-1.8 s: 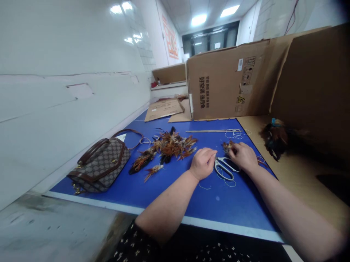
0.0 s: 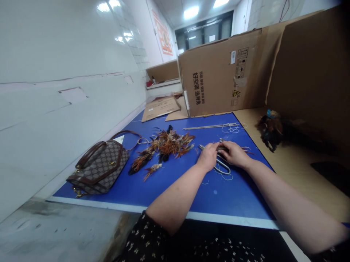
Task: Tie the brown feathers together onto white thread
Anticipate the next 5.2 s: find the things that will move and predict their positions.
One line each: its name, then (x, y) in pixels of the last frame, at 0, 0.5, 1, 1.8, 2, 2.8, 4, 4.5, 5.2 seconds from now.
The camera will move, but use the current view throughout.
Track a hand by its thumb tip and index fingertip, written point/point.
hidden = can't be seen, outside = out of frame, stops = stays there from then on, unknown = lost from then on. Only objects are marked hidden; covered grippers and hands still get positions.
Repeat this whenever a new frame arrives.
bunch of brown-grey feathers: (220, 148) (217, 146) (215, 145) (218, 147) (217, 148) (221, 143) (229, 144) (222, 146) (222, 145)
left hand: (215, 151)/(220, 144) (209, 147)/(212, 145) (215, 149)/(212, 145) (212, 147)/(211, 147) (213, 148)/(212, 149) (205, 143)/(204, 144) (211, 147)/(208, 152) (215, 152)/(213, 153) (209, 146)/(208, 145)
right hand: (219, 150)/(218, 149) (227, 146)/(225, 148) (218, 148)/(216, 144) (215, 150)/(216, 151) (213, 151)/(215, 152) (219, 143)/(221, 146) (226, 144)/(232, 146) (217, 147)/(219, 147) (217, 146)/(217, 147)

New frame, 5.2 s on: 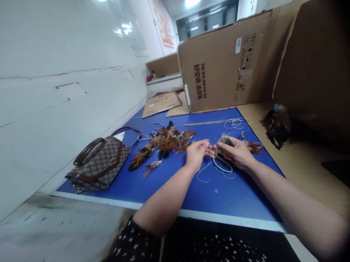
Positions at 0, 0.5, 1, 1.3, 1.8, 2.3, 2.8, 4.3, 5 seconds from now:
left hand: (211, 143)/(209, 141) (214, 145)/(214, 144) (217, 147)/(216, 147) (214, 145)/(214, 145) (204, 139)/(204, 141) (215, 146)/(216, 149) (217, 150)/(217, 152) (209, 142)/(209, 143) (213, 145)/(214, 145)

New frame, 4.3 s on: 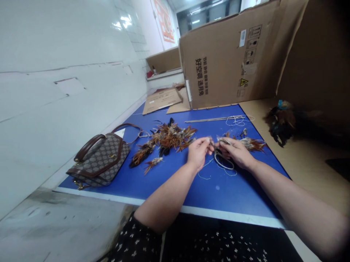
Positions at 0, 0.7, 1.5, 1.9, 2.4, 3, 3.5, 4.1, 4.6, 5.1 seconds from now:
bunch of brown-grey feathers: (222, 142) (223, 142) (221, 141) (219, 143) (217, 144) (217, 145) (214, 142) (217, 143) (218, 146) (219, 146)
left hand: (211, 139)/(211, 140) (215, 142)/(216, 142) (212, 139)/(212, 142) (216, 142)/(217, 144) (212, 139)/(213, 142) (214, 141)/(216, 145) (205, 136)/(205, 139) (213, 140)/(214, 143) stops
right hand: (220, 143)/(218, 146) (217, 144)/(218, 146) (220, 141)/(219, 145) (218, 142)/(218, 151) (217, 145)/(216, 152) (215, 146)/(215, 153) (218, 143)/(216, 150) (217, 144)/(216, 152) (214, 147)/(216, 155) (215, 148)/(216, 155)

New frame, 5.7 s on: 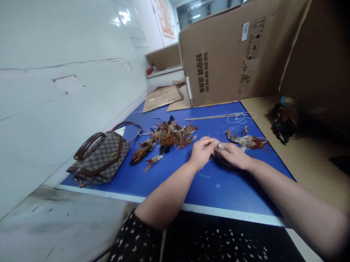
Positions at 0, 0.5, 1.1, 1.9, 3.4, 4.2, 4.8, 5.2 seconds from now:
bunch of brown-grey feathers: (220, 146) (220, 143) (221, 144) (229, 148) (216, 139) (215, 139) stops
left hand: (219, 141)/(219, 143) (205, 132)/(205, 135) (212, 136)/(211, 138) (230, 147)/(228, 153) (214, 137)/(213, 143) (214, 137)/(214, 142) (216, 138)/(214, 145) (215, 137)/(213, 145)
right hand: (215, 148)/(216, 156) (219, 140)/(219, 146) (221, 137)/(220, 141) (240, 130)/(233, 134) (219, 140)/(217, 139) (219, 141)/(214, 138) stops

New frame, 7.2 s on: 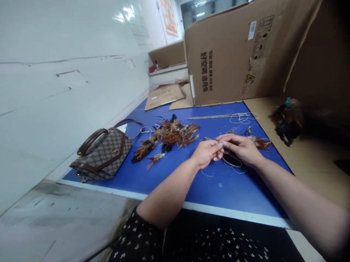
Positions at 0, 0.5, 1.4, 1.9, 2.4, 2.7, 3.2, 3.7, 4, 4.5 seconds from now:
bunch of brown-grey feathers: (221, 145) (219, 144) (218, 144) (219, 148) (222, 148) (222, 143) (218, 146) (219, 143) (218, 141) (197, 133)
left hand: (226, 143)/(222, 150) (222, 141)/(221, 148) (221, 141)/(219, 146) (224, 145)/(220, 151) (226, 147)/(223, 152) (223, 143)/(222, 146) (221, 143)/(219, 148) (221, 141)/(223, 140) (218, 138)/(219, 140) (196, 126)/(197, 127)
right hand: (223, 143)/(220, 143) (221, 143)/(216, 137) (220, 146)/(214, 137) (221, 147)/(216, 143) (223, 143)/(222, 146) (225, 139)/(221, 135) (221, 144)/(215, 140) (219, 144)/(215, 146) (220, 145)/(221, 152) (227, 148)/(234, 148)

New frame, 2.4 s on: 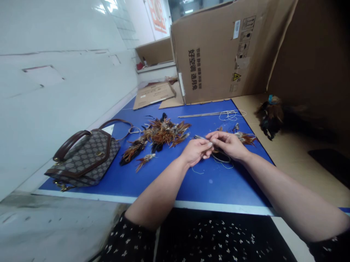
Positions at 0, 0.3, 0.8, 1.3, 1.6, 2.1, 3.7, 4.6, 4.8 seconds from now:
white-handled scissors: (218, 153) (218, 153) (218, 153) (218, 153) (218, 153) (214, 149) (256, 125) (261, 128) (261, 128)
bunch of brown-grey feathers: (211, 145) (211, 140) (208, 143) (208, 140) (207, 139) (187, 131) (194, 134) (198, 137) (200, 138)
tuft of reddish-brown and cream feathers: (245, 138) (245, 138) (245, 138) (245, 138) (245, 138) (245, 138) (245, 138) (226, 137) (209, 132)
left hand: (214, 144)/(212, 149) (212, 140)/(211, 143) (210, 140)/(209, 145) (210, 138)/(211, 137) (206, 135)/(208, 137) (186, 124)/(186, 125) (195, 129)/(194, 129) (199, 131)/(198, 131) (201, 132)/(202, 133)
right hand: (212, 140)/(211, 143) (214, 136)/(210, 132) (210, 141)/(205, 137) (208, 141)/(205, 143) (209, 142)/(210, 149) (216, 144)/(223, 144) (253, 129)/(262, 131) (232, 126)/(230, 125) (223, 128)/(224, 126)

